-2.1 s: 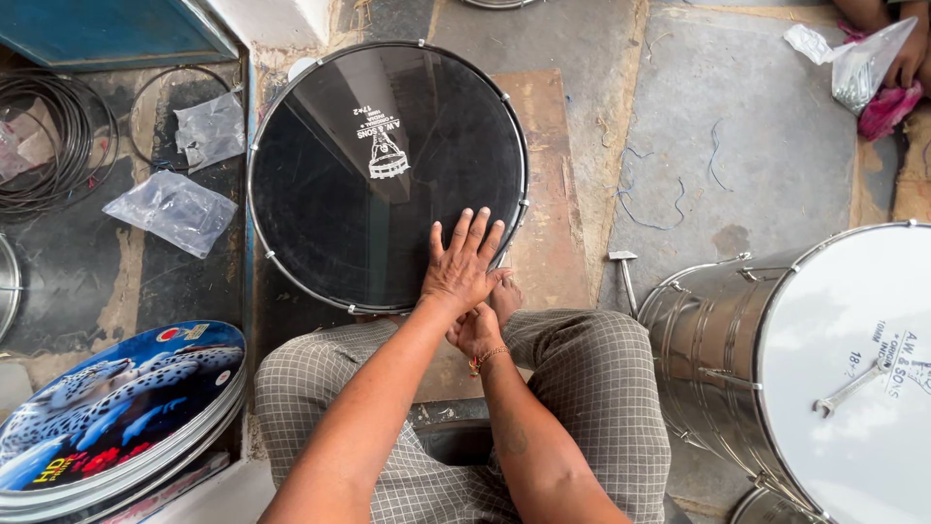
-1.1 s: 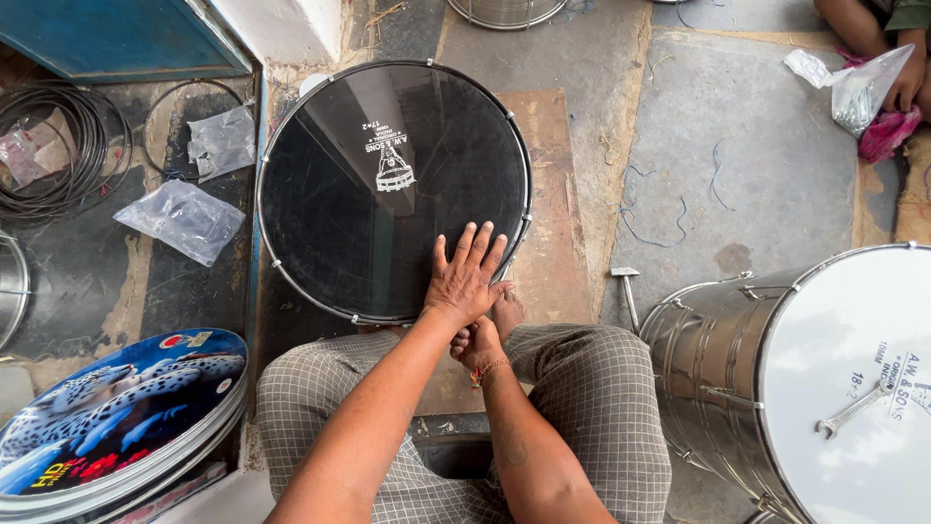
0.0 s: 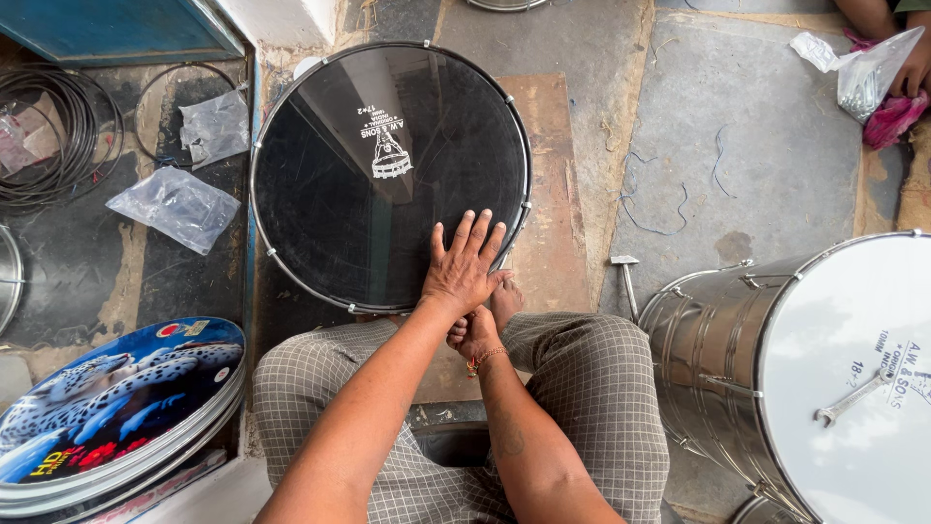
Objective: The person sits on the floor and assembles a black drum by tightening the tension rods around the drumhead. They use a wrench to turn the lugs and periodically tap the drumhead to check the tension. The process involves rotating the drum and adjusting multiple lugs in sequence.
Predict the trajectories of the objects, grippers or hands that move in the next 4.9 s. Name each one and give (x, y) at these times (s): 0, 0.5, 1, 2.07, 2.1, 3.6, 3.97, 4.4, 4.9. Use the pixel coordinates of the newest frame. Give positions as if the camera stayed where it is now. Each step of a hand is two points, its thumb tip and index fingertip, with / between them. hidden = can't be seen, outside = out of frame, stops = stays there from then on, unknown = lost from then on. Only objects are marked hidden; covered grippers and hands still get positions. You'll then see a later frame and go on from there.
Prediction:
small silver wrench: (851, 397) (851, 397) (851, 397) (851, 397) (851, 397) (851, 397) (856, 404) (862, 413) (869, 423)
left hand: (510, 272)/(501, 226) (511, 271)/(501, 226) (510, 272)/(500, 226) (512, 285)/(508, 236) (513, 285)/(508, 236) (516, 286)/(511, 236) (503, 279)/(504, 234) (416, 285)/(387, 244) (331, 267)/(314, 270)
right hand: (469, 295)/(461, 309) (475, 295)/(461, 303) (472, 292)/(461, 310) (475, 291)/(454, 299) (476, 292)/(454, 298) (474, 287)/(454, 279) (478, 296)/(462, 292) (784, 284)/(792, 280) (835, 396)/(850, 410)

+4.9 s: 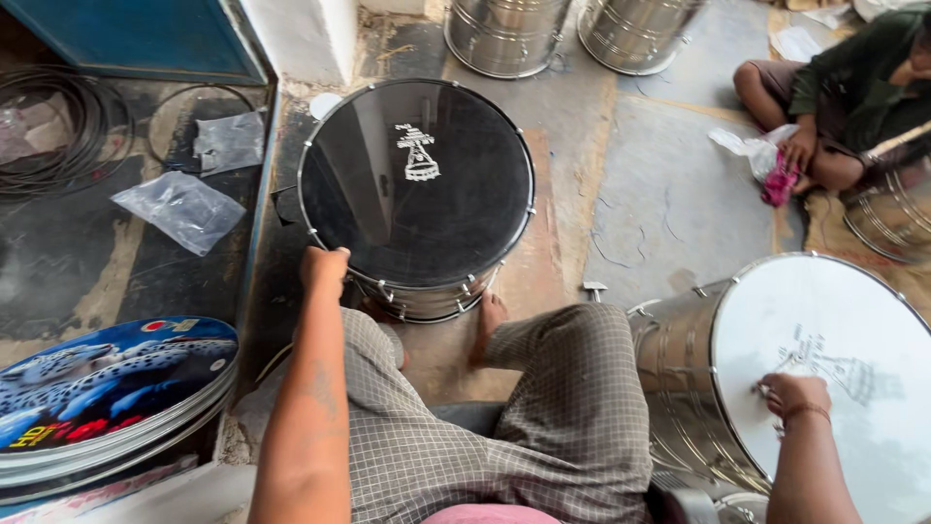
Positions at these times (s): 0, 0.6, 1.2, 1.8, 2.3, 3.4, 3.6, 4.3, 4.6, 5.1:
small silver wrench: (778, 373) (772, 319) (551, 253) (501, 302) (472, 322) (463, 308) (483, 289) (473, 301) (469, 305) (511, 252)
left hand: (344, 248)/(326, 252) (384, 275)/(374, 283) (414, 270)/(399, 264) (471, 281)/(458, 270) (474, 286)/(459, 277) (473, 285)/(458, 277) (474, 284)/(458, 277) (471, 283)/(457, 276) (473, 284)/(458, 277) (438, 264)/(425, 254)
right hand: (754, 369)/(765, 381) (755, 325)/(756, 333) (550, 269)/(545, 251) (500, 320)/(502, 309) (459, 337)/(464, 334) (453, 315)/(452, 316) (486, 301)/(490, 280) (433, 308)/(433, 307) (462, 325)/(461, 310) (528, 293)/(531, 299)

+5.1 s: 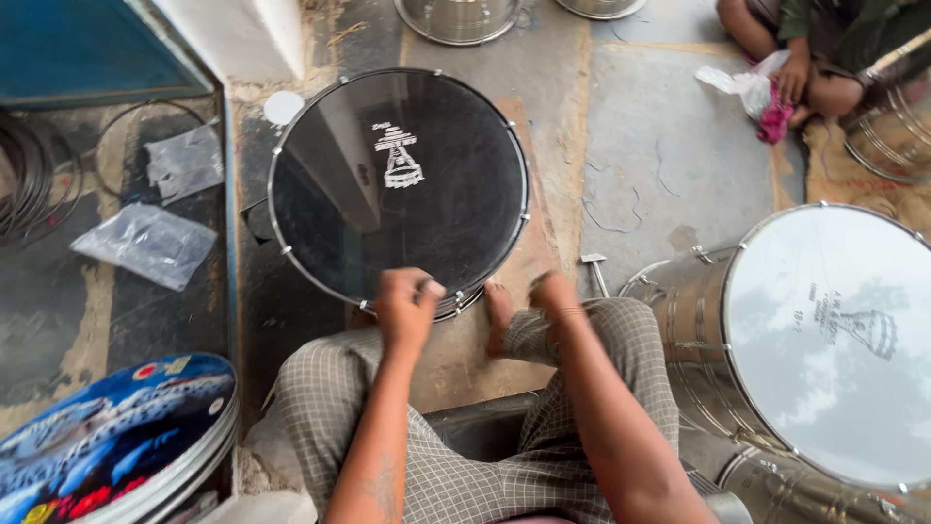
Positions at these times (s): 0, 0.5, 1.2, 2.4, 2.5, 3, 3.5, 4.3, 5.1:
steel drum with black drumhead: (399, 189) (417, 194) (437, 173) (419, 179) stops
small silver wrench: (509, 258) (548, 195) (518, 260) (515, 314) (498, 322) (462, 325) (454, 326) (442, 327) (471, 327)
left hand: (433, 288)/(417, 280) (354, 280)/(335, 285) (331, 192)/(309, 178) unknown
right hand: (533, 291)/(536, 297) (535, 202)/(550, 208) (496, 265)/(499, 273) (503, 322)/(497, 315) (490, 329)/(485, 322) (455, 329)/(455, 324) (426, 309)/(426, 308) (433, 328)/(433, 325) (465, 341)/(471, 334)

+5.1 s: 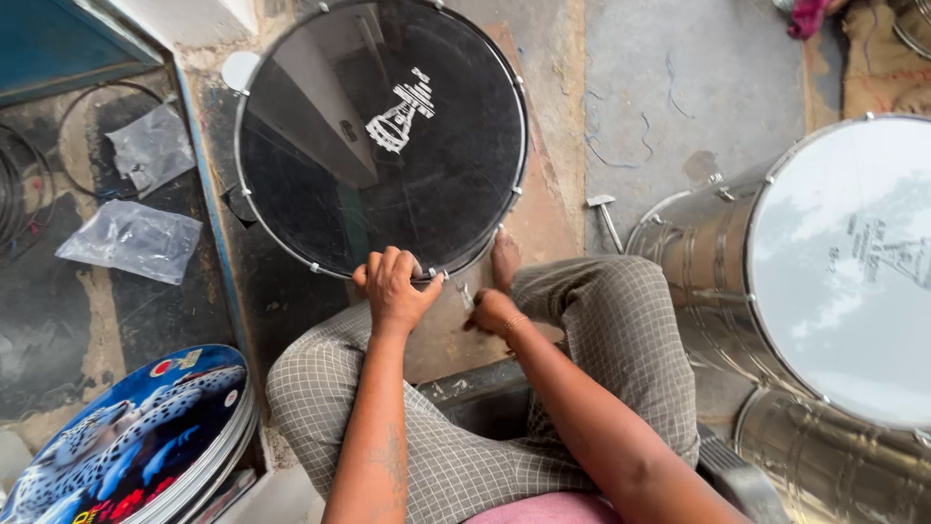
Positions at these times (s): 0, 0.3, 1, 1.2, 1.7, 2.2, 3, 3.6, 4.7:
small silver wrench: (468, 303) (470, 299) (474, 290) (551, 222) (527, 187) (482, 285) (461, 284) (433, 309) hidden
left hand: (442, 277)/(418, 276) (439, 279)/(416, 277) (431, 285)/(409, 281) (357, 276)/(344, 287) (348, 272)/(349, 278) (451, 269)/(431, 261) (455, 268)/(435, 266) (443, 274)/(424, 273) (445, 271)/(426, 271)
right hand: (465, 319)/(470, 310) (418, 310)/(419, 302) (488, 283)/(488, 282) (530, 235)/(532, 244) (500, 200)/(510, 203) (478, 297)/(472, 295) (456, 294)/(458, 279) (430, 321)/(429, 311) (418, 289)/(414, 289)

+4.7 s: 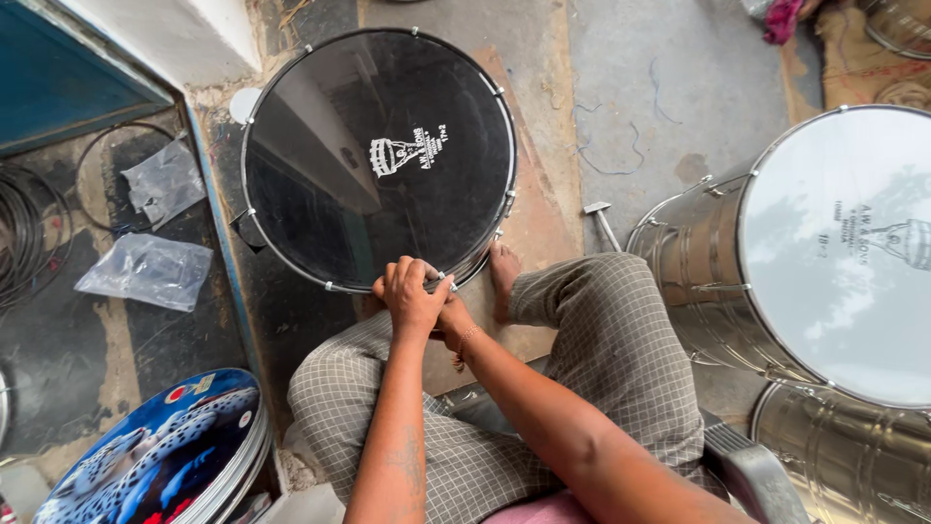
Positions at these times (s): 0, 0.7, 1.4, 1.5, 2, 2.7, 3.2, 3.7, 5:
steel drum with black drumhead: (378, 160) (378, 160) (378, 160) (378, 160) (378, 160) (378, 160) (378, 160) (380, 186) (374, 170)
small silver wrench: hidden (478, 305) (467, 286) (465, 283) (460, 314) (467, 294) (490, 270) hidden (463, 308)
left hand: (452, 282)/(433, 282) (454, 280)/(436, 280) (452, 280)/(434, 282) (453, 281)/(435, 282) (452, 281)/(434, 281) (454, 282)/(435, 283) (428, 273)/(409, 272) (392, 296)/(400, 304) (466, 285)/(451, 282)
right hand: (427, 303)/(423, 303) (475, 329)/(484, 326) (454, 301)/(455, 296) (470, 288)/(477, 278) (461, 318)/(460, 314) (457, 308)/(458, 303) (492, 282)/(492, 280) (512, 172)/(521, 180) (446, 324)/(444, 316)

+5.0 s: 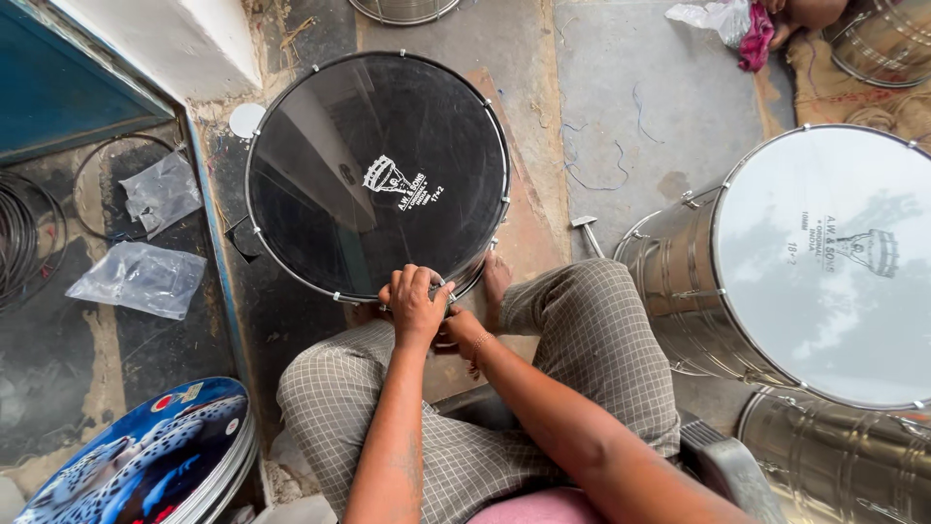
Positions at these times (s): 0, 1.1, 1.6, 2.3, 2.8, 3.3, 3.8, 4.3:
small silver wrench: (449, 310) (459, 300) (441, 331) (448, 322) (453, 316) (459, 311) (465, 306) hidden
left hand: (452, 285)/(438, 282) (428, 294)/(414, 288) (435, 282)/(417, 279) stops
right hand: (432, 325)/(431, 318) (458, 314)/(463, 318) (437, 335)/(438, 329) (447, 305)/(446, 297) (448, 328)/(447, 325) (432, 309)/(429, 308) (465, 323)/(471, 310) (412, 313)/(410, 311)

